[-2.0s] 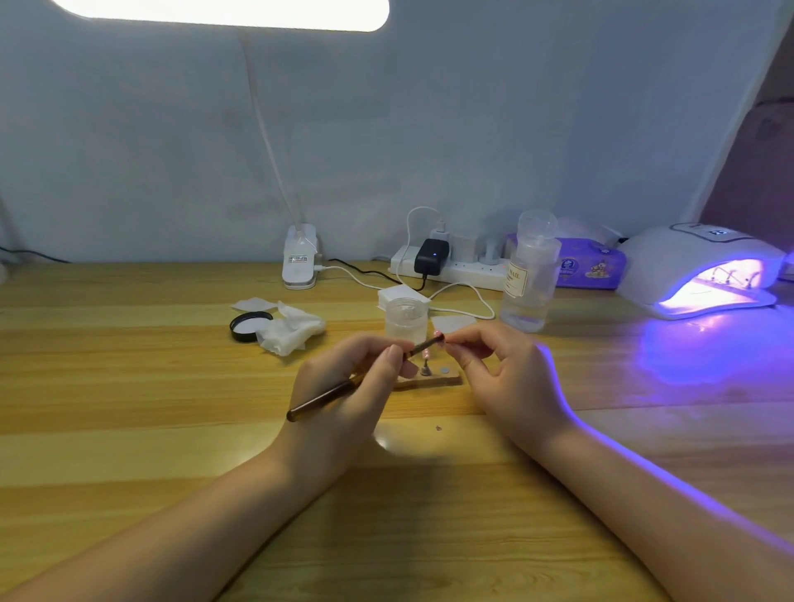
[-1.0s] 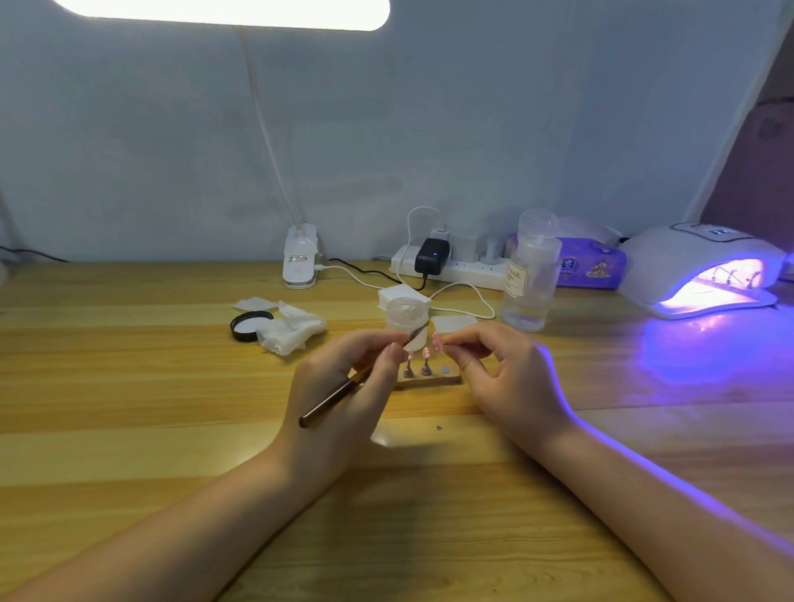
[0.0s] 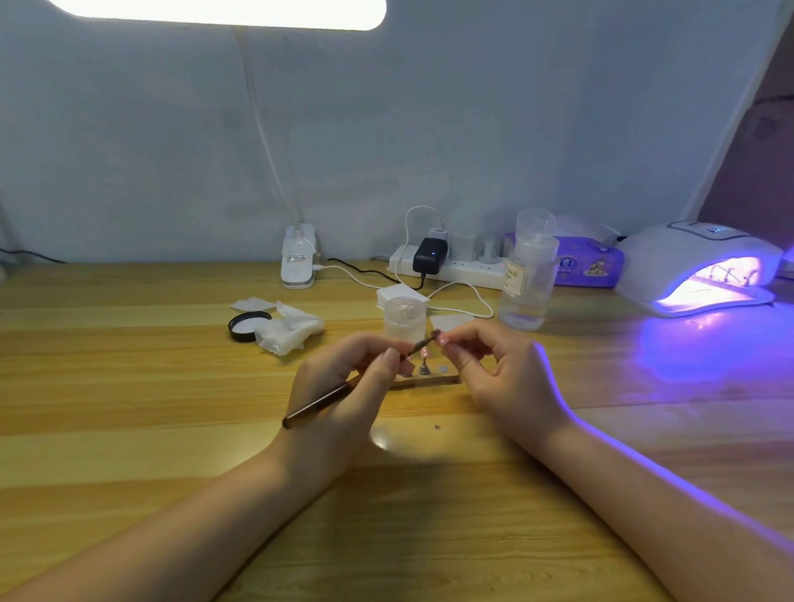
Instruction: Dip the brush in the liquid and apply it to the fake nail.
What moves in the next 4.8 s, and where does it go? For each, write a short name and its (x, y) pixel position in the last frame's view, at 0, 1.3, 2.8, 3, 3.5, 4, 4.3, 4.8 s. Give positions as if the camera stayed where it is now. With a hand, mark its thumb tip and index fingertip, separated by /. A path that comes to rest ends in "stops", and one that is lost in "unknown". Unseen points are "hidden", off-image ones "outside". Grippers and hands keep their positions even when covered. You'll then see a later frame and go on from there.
brown nail brush: (361, 379) (363, 377) (372, 396) (370, 382) (374, 382) (338, 363) (333, 358) (340, 361)
pink fake nail on metal peg: (442, 339) (441, 335) (437, 340) (437, 340) (437, 341) (459, 330) (444, 340) (448, 353)
left hand: (404, 353)/(423, 340) (400, 351)/(414, 346) (405, 368)/(421, 362) (405, 353)/(415, 343) (408, 355)/(420, 342) (368, 330)/(382, 330) (356, 328)/(374, 327) (363, 334)/(379, 328)
right hand: (447, 349)/(438, 340) (443, 350)/(438, 344) (451, 350)/(447, 341) (449, 351)/(445, 341) (449, 352)/(443, 343) (459, 340)/(458, 341) (446, 348)/(447, 353) (443, 360)/(449, 363)

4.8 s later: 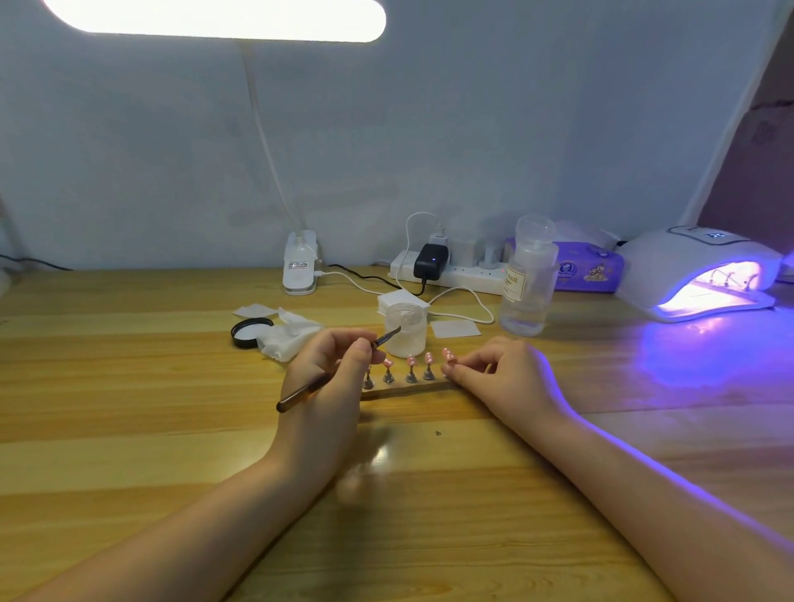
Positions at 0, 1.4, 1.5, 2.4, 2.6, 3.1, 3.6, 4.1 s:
brown nail brush: (341, 367) (360, 377) (359, 373) (373, 386) (371, 395) (373, 395) (378, 394) (371, 387)
wooden nail display stand: (412, 385) (427, 383) stops
pink fake nail on metal peg: (429, 362) (446, 361) (443, 362) (439, 347) stops
left hand: (364, 340)/(379, 335) (396, 349)/(404, 347) (389, 349)/(400, 343) (410, 360)/(415, 349) (412, 370)/(417, 366) (412, 372)/(421, 365) (418, 374)/(425, 364) (404, 367)/(417, 363)
right hand: (444, 366)/(450, 368) (439, 363)/(443, 371) (441, 363)/(440, 366) (441, 357)/(438, 350) stops

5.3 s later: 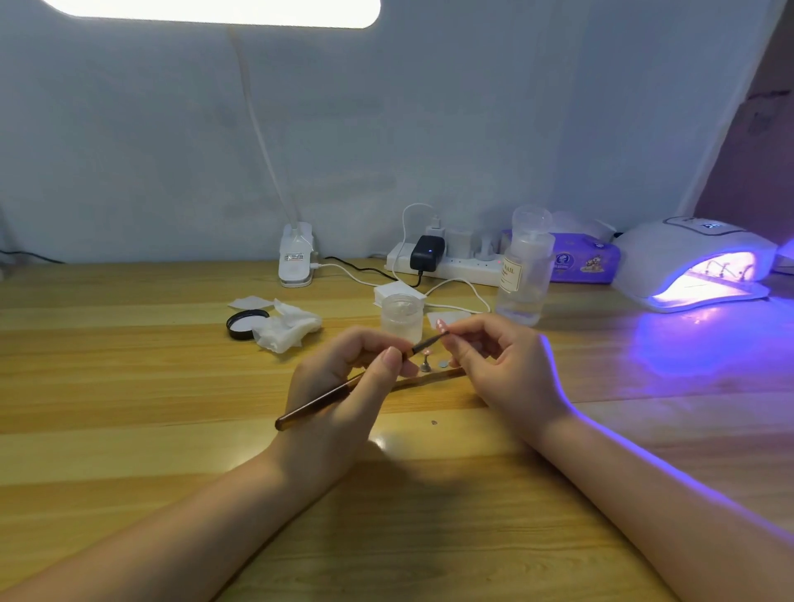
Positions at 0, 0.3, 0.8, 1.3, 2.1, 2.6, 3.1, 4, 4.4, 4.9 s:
brown nail brush: (361, 380) (369, 374) (363, 373) (353, 364) (344, 365) (349, 366) (343, 361) (343, 355) (349, 359) (339, 354)
left hand: (401, 352)/(411, 348) (402, 355)/(411, 336) (397, 350)/(408, 350) (381, 336)/(399, 342) (370, 335)/(390, 342) (380, 334)/(394, 343) (368, 333)/(388, 341) (373, 324)/(388, 335) (382, 325)/(392, 337) (369, 323)/(381, 330)

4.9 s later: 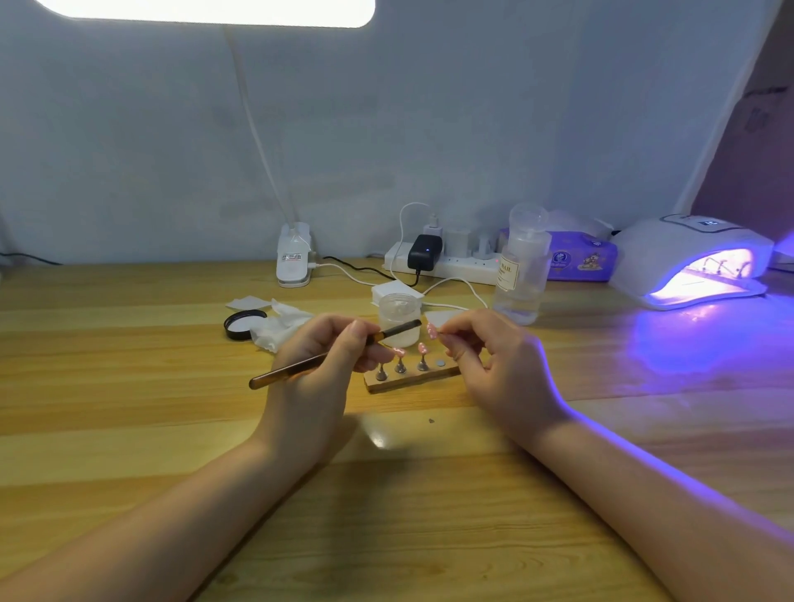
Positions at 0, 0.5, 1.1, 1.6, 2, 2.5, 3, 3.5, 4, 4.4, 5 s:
brown nail brush: (336, 354) (346, 360) (348, 361) (349, 368) (355, 370) (348, 365) (349, 364) (351, 370) (353, 366) (366, 371) (364, 384)
left hand: (365, 322)/(378, 329) (374, 328)/(390, 338) (377, 337)/(386, 326) (381, 339)/(396, 335) (384, 341)/(404, 340) (375, 331)/(392, 329) (376, 333)/(394, 330) (383, 340)/(397, 337) (393, 331)/(405, 329) (401, 345)/(420, 338) (395, 358)/(415, 348)

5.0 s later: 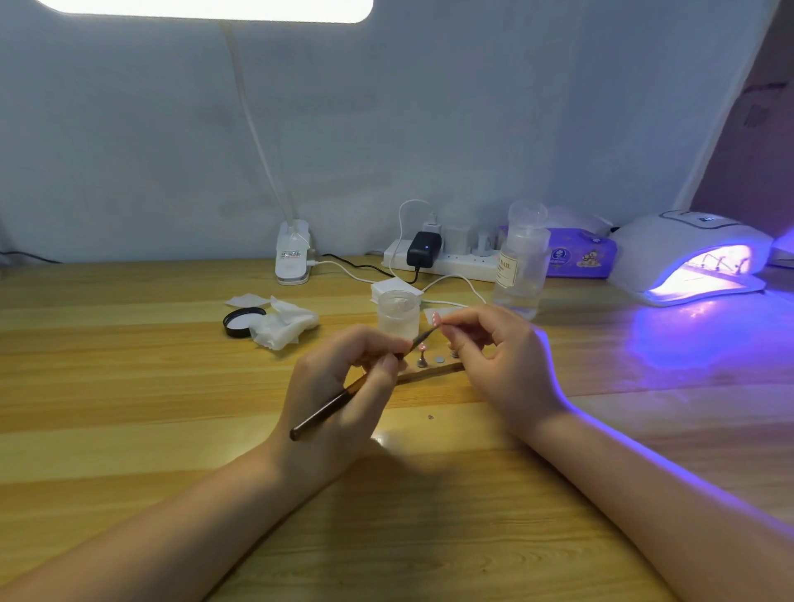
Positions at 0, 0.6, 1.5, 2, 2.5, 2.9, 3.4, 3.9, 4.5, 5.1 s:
brown nail brush: (363, 380) (375, 379) (367, 385) (363, 374) (351, 356) (361, 364) (338, 348) (352, 358) stops
pink fake nail on metal peg: (438, 320) (437, 324) (437, 324) (438, 322) (435, 321) (440, 322) (439, 330) (439, 346) (440, 338) (440, 338)
left hand: (394, 354)/(414, 344) (400, 357)/(417, 342) (396, 357)/(415, 351) (391, 351)/(414, 343) (377, 330)/(394, 323) (389, 341)/(408, 330) (360, 323)/(368, 312) (374, 335)/(381, 324) (378, 334)/(385, 327) (379, 337)/(386, 328)
right hand: (446, 327)/(440, 316) (449, 327)/(442, 320) (449, 329)/(443, 321) (449, 332)/(439, 321) (441, 335)/(435, 325) (445, 333)/(437, 322) (434, 342)/(439, 345) (433, 350)/(439, 364) (440, 348)/(457, 374) (437, 351)/(456, 374)

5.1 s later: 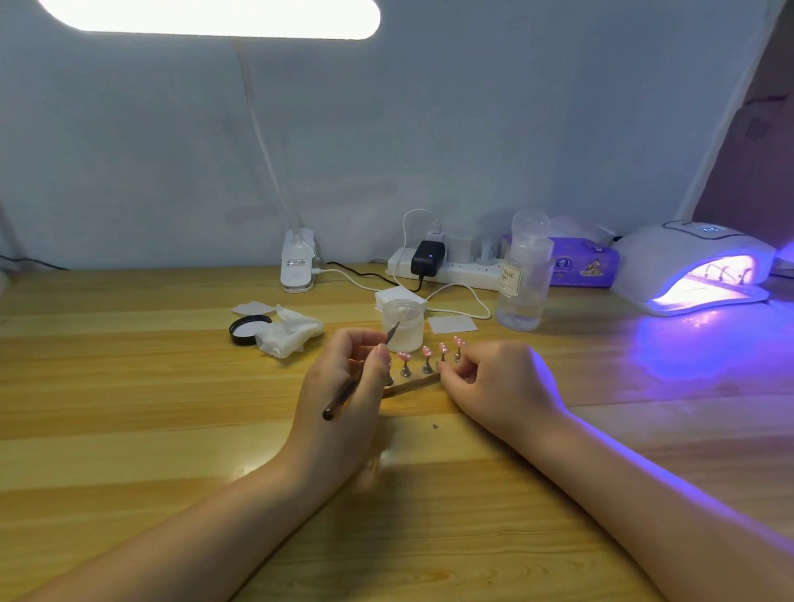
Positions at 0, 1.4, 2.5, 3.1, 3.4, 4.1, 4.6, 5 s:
brown nail brush: (362, 370) (343, 257) (389, 271) (375, 258) (362, 255) (311, 291) (336, 377) (333, 360)
pink fake nail on metal peg: (427, 355) (436, 356) (436, 353) (437, 354) (435, 354) (439, 346) (427, 344) (435, 308)
left hand: (385, 346)/(392, 338) (363, 257)/(371, 273) (402, 267)/(398, 281) (386, 256)/(389, 276) (374, 252)/(377, 275) (337, 283)/(348, 287) (382, 355)/(381, 345) (374, 335)/(381, 306)
right hand: (441, 360)/(460, 383) (432, 362)/(429, 362) (434, 363)/(429, 362) (436, 366)/(430, 363) (436, 365)/(429, 363) (437, 361)/(430, 352) (435, 358)/(426, 345) (438, 319)/(434, 307)

